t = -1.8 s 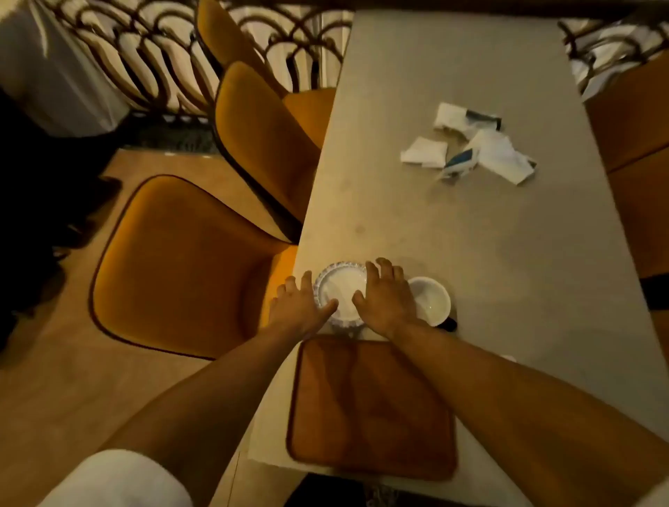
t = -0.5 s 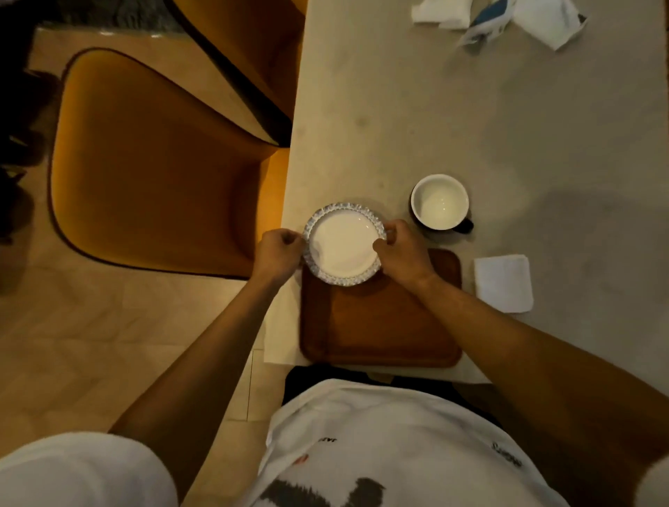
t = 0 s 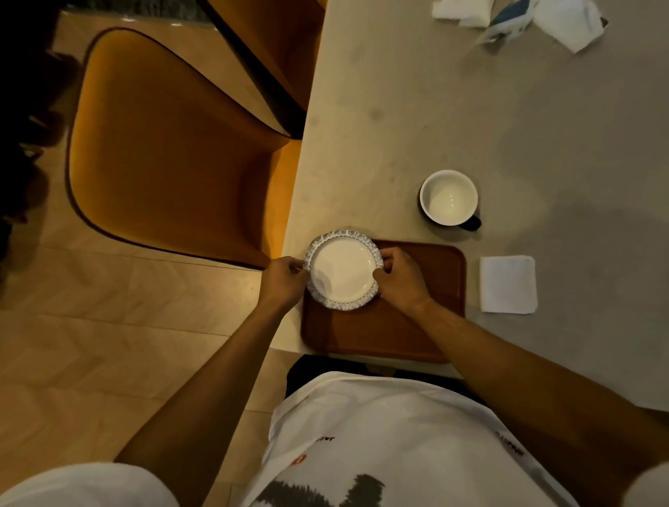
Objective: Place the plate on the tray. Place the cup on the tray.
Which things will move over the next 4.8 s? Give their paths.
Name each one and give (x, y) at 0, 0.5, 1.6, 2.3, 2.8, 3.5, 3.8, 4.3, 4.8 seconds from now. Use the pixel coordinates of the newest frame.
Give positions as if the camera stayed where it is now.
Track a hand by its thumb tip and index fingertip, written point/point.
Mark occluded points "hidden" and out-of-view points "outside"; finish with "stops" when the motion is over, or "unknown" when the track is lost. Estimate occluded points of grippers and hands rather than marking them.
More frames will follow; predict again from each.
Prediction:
black cup with white inside: (450, 199) (450, 199) (450, 199) (446, 200) (441, 232) (436, 259) (432, 262) (436, 261) (442, 262)
left hand: (306, 270)/(305, 266) (307, 270)/(304, 264) (319, 235)/(310, 233) (444, 178)/(436, 187) (430, 225)/(425, 225) (420, 260)/(424, 251) (418, 263)/(422, 252) (400, 263)/(418, 253) (410, 260)/(425, 256)
right hand: (376, 272)/(376, 258) (377, 275)/(377, 258) (412, 253)/(412, 243) (454, 210)/(467, 192) (461, 248)/(464, 219) (453, 274)/(456, 239) (450, 278)/(452, 241) (467, 278)/(477, 252) (481, 272)/(486, 252)

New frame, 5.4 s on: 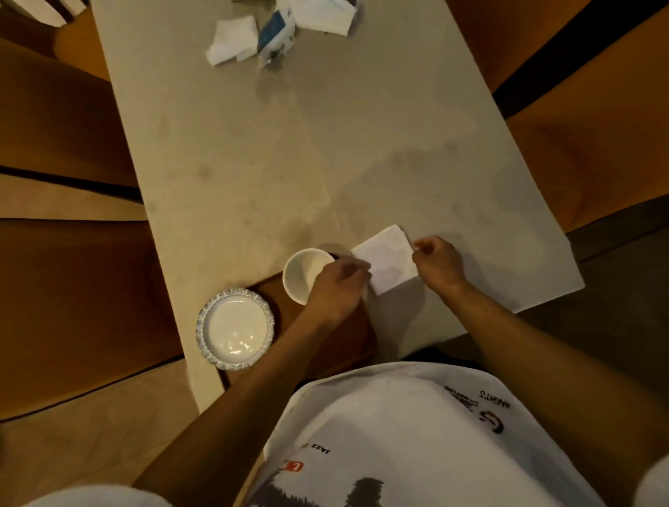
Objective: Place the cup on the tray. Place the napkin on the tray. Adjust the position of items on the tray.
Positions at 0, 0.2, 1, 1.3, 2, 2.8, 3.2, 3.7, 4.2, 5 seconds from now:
folded white napkin: (385, 259) (383, 257) (389, 288) (371, 315) (334, 322) (339, 326) (337, 331) (337, 335) (328, 341) (334, 336)
left hand: (365, 269)/(373, 266) (394, 273)/(384, 270) (391, 292)/(380, 286) (354, 332)/(351, 323) (317, 357)/(305, 335) (323, 361)/(315, 319) (322, 363)/(314, 321) (323, 365)/(319, 330) (310, 357)/(305, 325) (199, 344)/(192, 333)
right hand: (416, 252)/(416, 244) (417, 259)/(417, 250) (414, 289)/(409, 297) (391, 317)/(384, 312) (355, 327)/(342, 314) (365, 336)/(354, 317) (358, 342)/(335, 303) (358, 347)/(340, 306) (344, 335)/(332, 310) (268, 318)/(266, 299)

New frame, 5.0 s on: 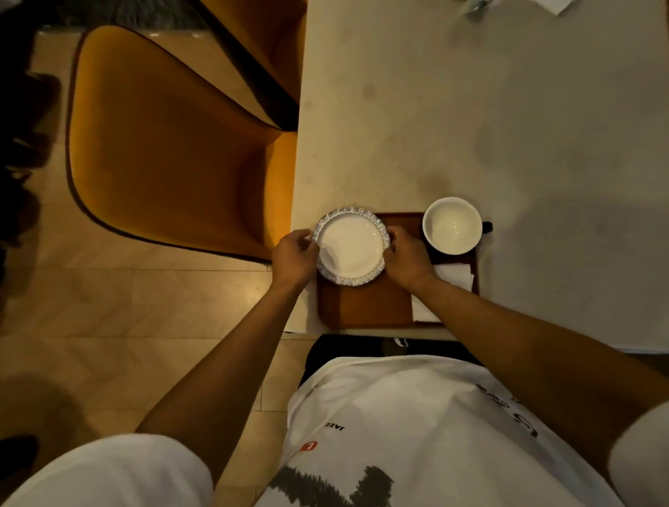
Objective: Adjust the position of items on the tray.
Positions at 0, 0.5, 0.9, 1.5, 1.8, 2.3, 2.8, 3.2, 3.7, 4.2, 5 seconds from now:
white plate with patterned rim: (350, 246) (350, 256) (351, 274) (351, 287) (352, 291) stops
black cup with white inside: (453, 226) (453, 226) (453, 226) (453, 226) (453, 226) (453, 226) (453, 226) (453, 226) (447, 226) (418, 228) (399, 227)
left hand: (315, 244)/(307, 233) (312, 258)/(311, 246) (311, 278)/(312, 265) (310, 295)/(313, 280) (311, 297)/(314, 283) (312, 299)/(314, 285) (318, 282)/(302, 266) (417, 230)/(406, 221) (431, 238)/(423, 216) (401, 241)/(392, 220) (379, 240)/(367, 219)
right hand: (388, 247)/(387, 230) (388, 259)/(384, 244) (388, 275)/(384, 260) (393, 287)/(387, 273) (392, 290)/(385, 276) (390, 292)/(384, 277) (407, 283)/(402, 269) (493, 220)/(496, 203) (469, 234)/(464, 205) (443, 234)/(438, 206) (424, 233)/(422, 204)

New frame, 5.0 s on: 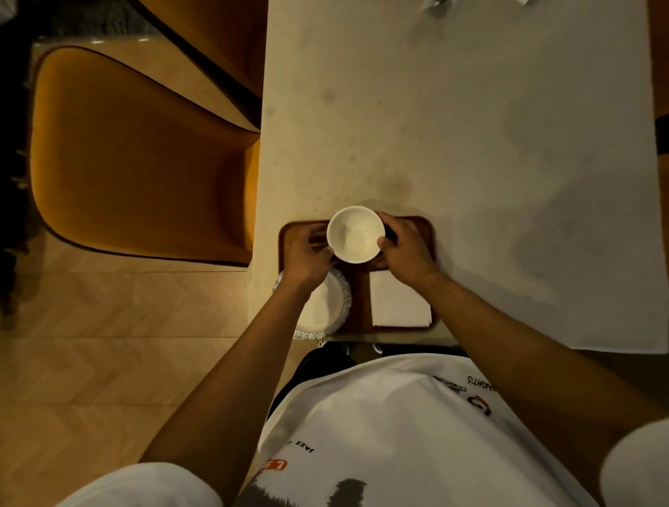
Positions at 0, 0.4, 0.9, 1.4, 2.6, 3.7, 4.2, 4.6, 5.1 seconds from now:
left hand: (334, 249)/(324, 227) (335, 283)/(342, 273) (389, 330)/(393, 291) (394, 332)/(386, 298) (385, 314)/(384, 277) (383, 317)/(383, 282) (378, 322)/(369, 284) (348, 308)/(325, 271) (330, 319)/(312, 279)
right hand: (381, 239)/(379, 210) (414, 251)/(422, 232) (415, 306)/(424, 280) (405, 310)/(418, 276) (393, 321)/(416, 266) (396, 322)/(415, 271) (403, 299)/(410, 276) (374, 306)/(384, 270) (364, 315)/(378, 281)

